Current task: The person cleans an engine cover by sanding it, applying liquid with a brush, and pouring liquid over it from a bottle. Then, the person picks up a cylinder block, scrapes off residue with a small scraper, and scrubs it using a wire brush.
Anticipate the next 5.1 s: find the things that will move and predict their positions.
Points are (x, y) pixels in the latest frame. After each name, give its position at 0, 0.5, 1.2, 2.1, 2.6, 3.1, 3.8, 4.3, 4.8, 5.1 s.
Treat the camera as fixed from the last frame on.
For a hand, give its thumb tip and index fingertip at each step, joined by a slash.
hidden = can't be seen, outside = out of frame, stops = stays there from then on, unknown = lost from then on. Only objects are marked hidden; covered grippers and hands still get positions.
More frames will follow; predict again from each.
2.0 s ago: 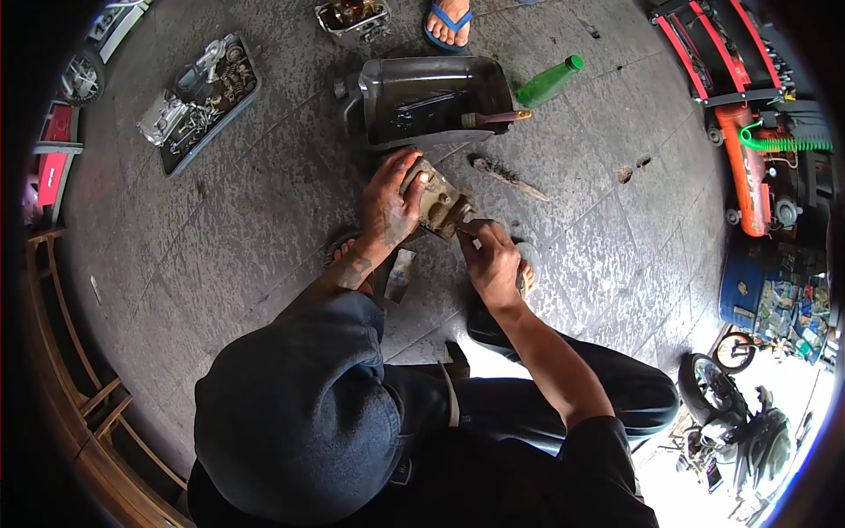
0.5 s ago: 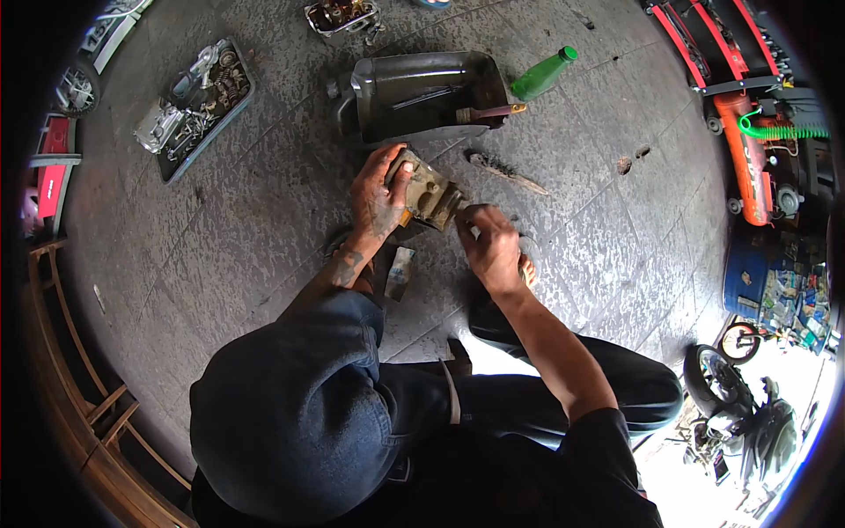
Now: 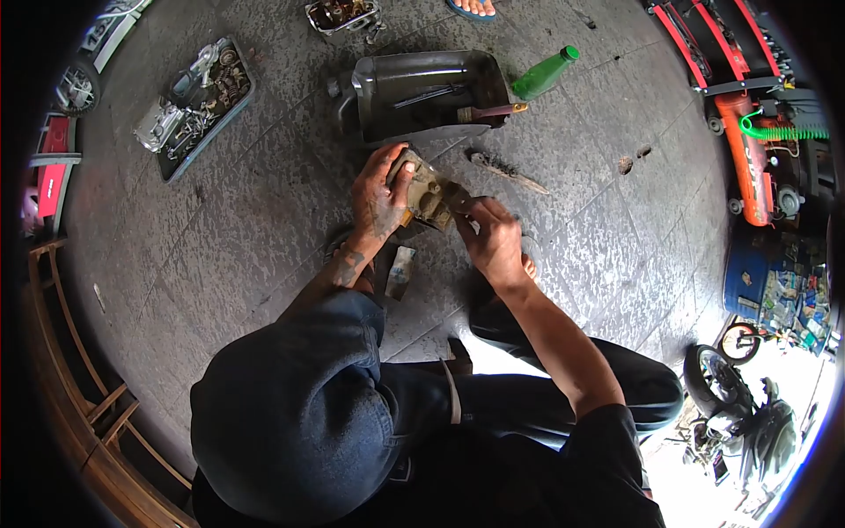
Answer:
metal cylinder block: (428, 193) (423, 191) (412, 183) (411, 183) (403, 183) (409, 182) (422, 188) (437, 191) (440, 188) (442, 186)
small scraper blade: (458, 207) (457, 215) (445, 212) (448, 211) (451, 196) (435, 222) (446, 202) (450, 207) (455, 212) (466, 209)
left hand: (410, 163)/(405, 143) (405, 161)/(401, 143) (389, 150)/(384, 139) (385, 152)/(382, 141) (378, 153)/(378, 145) (383, 151)/(379, 141) (398, 165)/(408, 143) (421, 179)/(431, 146) stops
right hand: (466, 211)/(465, 204) (464, 223)/(464, 217) (452, 218)/(453, 215) (452, 219)/(452, 213) (454, 199)/(455, 197) (446, 228)/(447, 224) (451, 212)/(452, 200) (451, 211)/(452, 210) (458, 214)/(458, 206) (468, 215)/(474, 206)

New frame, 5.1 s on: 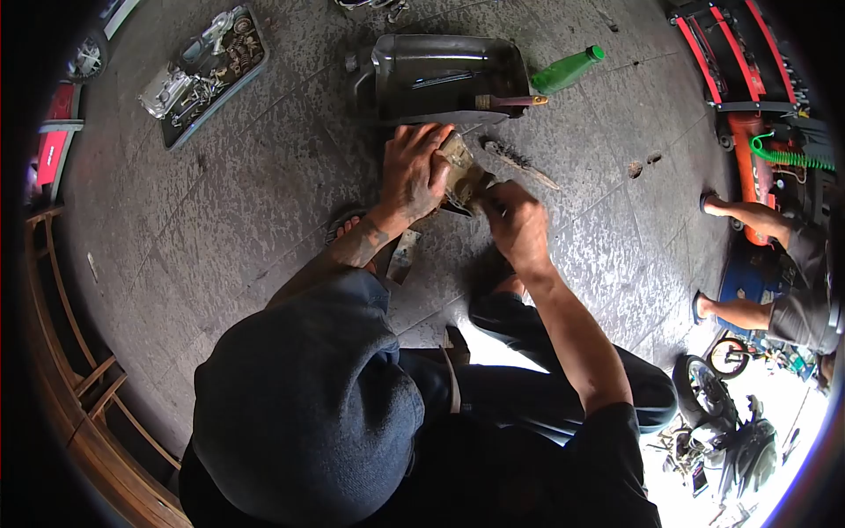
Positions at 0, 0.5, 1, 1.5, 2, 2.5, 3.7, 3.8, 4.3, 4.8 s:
metal cylinder block: (459, 170) (458, 171) (463, 178) (466, 184) (466, 186) (465, 183) stops
small scraper blade: (481, 195) (479, 196) (489, 184) (491, 196) (485, 207) (485, 200) (477, 217) (483, 207) (480, 200) (480, 210)
left hand: (439, 156)/(451, 127) (431, 151)/(445, 124) (439, 163)/(452, 130) (444, 174)/(457, 138) (444, 178)/(454, 141) (439, 169)/(455, 136) (435, 174)/(454, 137) (437, 174)/(457, 138) (433, 167)/(451, 136) (433, 164)/(450, 132)
right hand: (483, 202)/(489, 193) (485, 194)/(491, 190) (496, 188)/(495, 186) (490, 200)/(500, 200) (488, 208)/(495, 204) (494, 206)/(500, 204) (481, 220)/(483, 214) (487, 212)/(490, 207) (492, 203)/(495, 197) (490, 214)/(494, 209)

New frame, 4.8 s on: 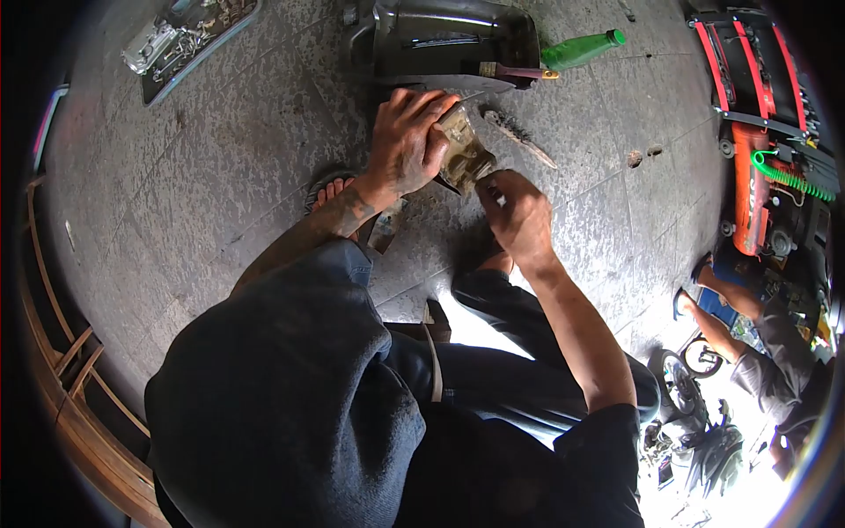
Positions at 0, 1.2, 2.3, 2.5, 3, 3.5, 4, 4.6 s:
metal cylinder block: (461, 149) (458, 144) (404, 124) (409, 125) (402, 125) (398, 123) (413, 148) (414, 140)
small scraper blade: (478, 182) (477, 187) (460, 143) (453, 163) (464, 163) (425, 171) (463, 166) (489, 158)
left hand: (432, 127)/(455, 95) (425, 117)/(443, 87) (358, 93)/(380, 76) (362, 94)/(384, 76) (357, 88)/(383, 74) (357, 88)/(373, 70) (388, 169)/(422, 107) (391, 160)/(387, 125)
right hand: (489, 188)/(493, 183) (483, 198)/(488, 195) (461, 155)/(464, 145) (459, 173)/(462, 164) (470, 179)/(473, 171) (433, 178)/(439, 175) (461, 167)/(465, 169) (493, 158)/(491, 159)

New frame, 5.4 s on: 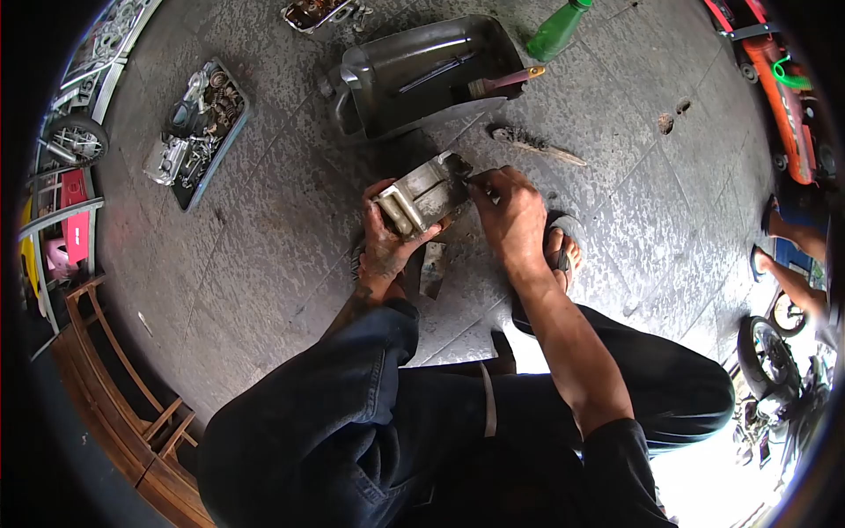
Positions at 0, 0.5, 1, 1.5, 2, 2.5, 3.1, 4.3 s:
metal cylinder block: (424, 195) (422, 195) (424, 193) (425, 191) (455, 170) (470, 168) (386, 179) (418, 198)
small scraper blade: (471, 181) (456, 186) (463, 167) (529, 162) (499, 170) (500, 172) (540, 173) (533, 182)
left hand: (438, 228)/(392, 179) (438, 226)/(394, 180) (441, 223)/(394, 177) (424, 223)/(353, 174) (450, 229)/(436, 196) (493, 194)/(457, 127) (334, 191)/(373, 180) (372, 191)/(390, 195)
right hand: (478, 188)/(483, 182) (465, 185)/(468, 173) (469, 173)/(473, 166) (532, 169)/(536, 165) (502, 175)/(508, 172) (503, 182)/(511, 180) (544, 175)/(546, 178) (535, 188)/(539, 187)

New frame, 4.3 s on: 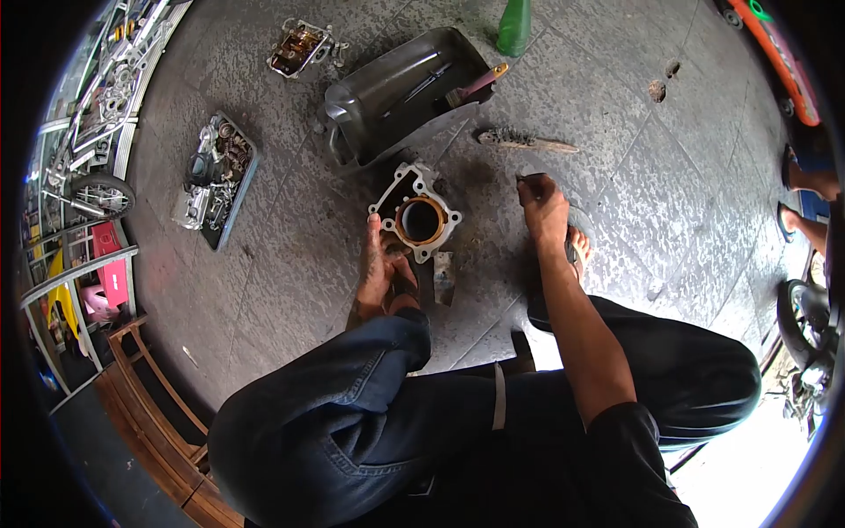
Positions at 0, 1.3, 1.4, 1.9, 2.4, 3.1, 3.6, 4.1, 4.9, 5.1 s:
metal cylinder block: (416, 213) (417, 222) (414, 224) (399, 220) (432, 209) stops
small scraper blade: (522, 178) (438, 182) (432, 187) (450, 201) (457, 174) (463, 212) (460, 213) (458, 202) (469, 212) (461, 194)
left hand: (369, 213)/(391, 213) (406, 187)/(395, 191) (403, 194)/(394, 196) (367, 176)/(381, 186) (413, 170)/(416, 166) (417, 170)/(417, 167) (416, 172)/(415, 165) (414, 173)/(416, 169) (422, 180)/(420, 177) (420, 179)/(419, 176)
right hand: (524, 184)/(528, 183) (446, 183)/(448, 173) (442, 192)/(442, 181) (456, 204)/(458, 197) (469, 175)/(467, 167) (475, 212)/(472, 206) (470, 211)/(471, 203) (469, 200)/(469, 191) (476, 208)/(476, 198) (472, 197)/(473, 188)

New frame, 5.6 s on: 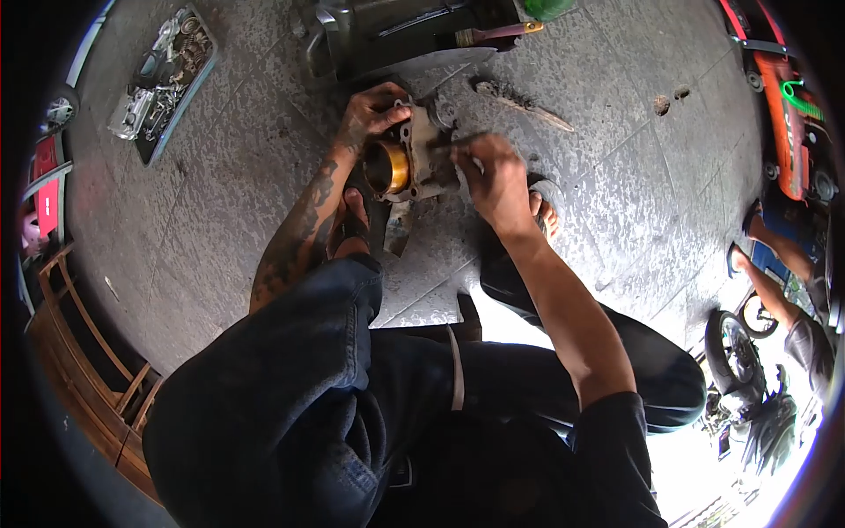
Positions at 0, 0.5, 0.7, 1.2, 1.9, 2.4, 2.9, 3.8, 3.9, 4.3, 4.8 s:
small scraper blade: (446, 150) (454, 175) (455, 136) (453, 173) (453, 159) (447, 123) (455, 118) (447, 141) (460, 141) (463, 135) (455, 136)
left hand: (409, 110)/(406, 107) (419, 117)/(415, 111) (416, 117)/(407, 109) (418, 119)/(411, 111) (417, 116)/(412, 108) (429, 114)/(416, 110) (436, 115)/(422, 111) (428, 114)/(420, 108) (432, 113)/(424, 108) (431, 113)/(425, 105) (437, 116)/(429, 110)
right hand: (460, 159)/(461, 153) (461, 179)/(466, 175) (469, 157)/(468, 151) (458, 181)/(462, 173) (458, 160)/(464, 154) (451, 120)/(459, 115) (455, 119)/(469, 115) (453, 144)/(462, 136) (461, 141)/(471, 137) stops

